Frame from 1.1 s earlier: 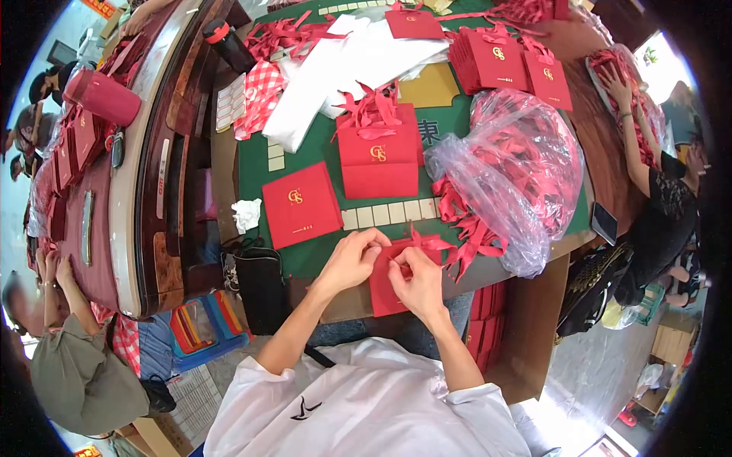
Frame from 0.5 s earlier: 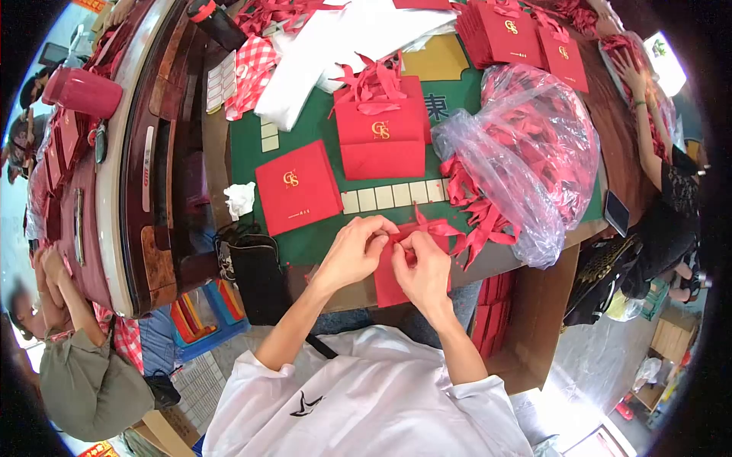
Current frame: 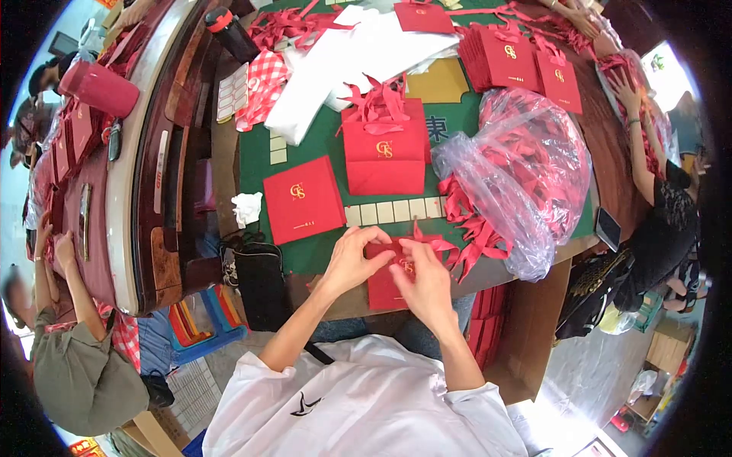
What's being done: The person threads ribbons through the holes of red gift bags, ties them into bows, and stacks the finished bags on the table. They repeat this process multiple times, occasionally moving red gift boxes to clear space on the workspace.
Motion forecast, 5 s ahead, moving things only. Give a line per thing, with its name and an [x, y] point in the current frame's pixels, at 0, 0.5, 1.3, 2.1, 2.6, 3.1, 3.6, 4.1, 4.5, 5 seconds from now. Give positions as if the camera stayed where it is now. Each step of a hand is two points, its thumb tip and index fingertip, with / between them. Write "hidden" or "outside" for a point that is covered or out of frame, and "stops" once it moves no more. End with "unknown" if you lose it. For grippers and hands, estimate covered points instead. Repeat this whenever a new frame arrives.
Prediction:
red gift bag with gold logo: [398, 274] [403, 285] [399, 279] [395, 274] [402, 273] [394, 277] [387, 263] [385, 281] stops
red ribbon: [427, 241] [411, 291] [410, 275] [406, 267] [408, 262] [424, 231] [416, 229] [372, 239] stops
left hand: [389, 253]/[386, 243] [395, 269]/[394, 261] [378, 246]/[377, 237] [394, 225]/[392, 224] [402, 235]/[398, 226] [377, 295]/[371, 267] [369, 281]/[358, 259] [405, 323]/[411, 282] [398, 278]/[397, 251] [393, 263]/[391, 239]
right hand: [398, 265]/[405, 247] [401, 253]/[400, 252] [422, 218]/[424, 219] [413, 224]/[412, 221] [414, 226]/[414, 223] [446, 190]/[441, 191] [419, 223]/[427, 212] [424, 256]/[423, 243] [455, 264]/[454, 260] [459, 267]/[455, 255]

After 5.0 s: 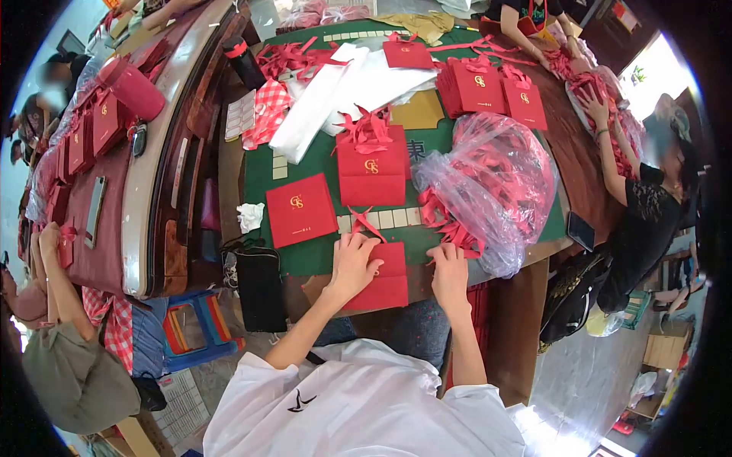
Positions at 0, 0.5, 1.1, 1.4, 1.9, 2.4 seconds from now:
red ribbon: [448, 244] [441, 246] [386, 254] stops
right hand: [438, 265]/[434, 255] [403, 260]/[406, 257] [394, 255]/[399, 255] [394, 258]/[397, 258] [389, 259]/[393, 259] [389, 256]/[393, 252]

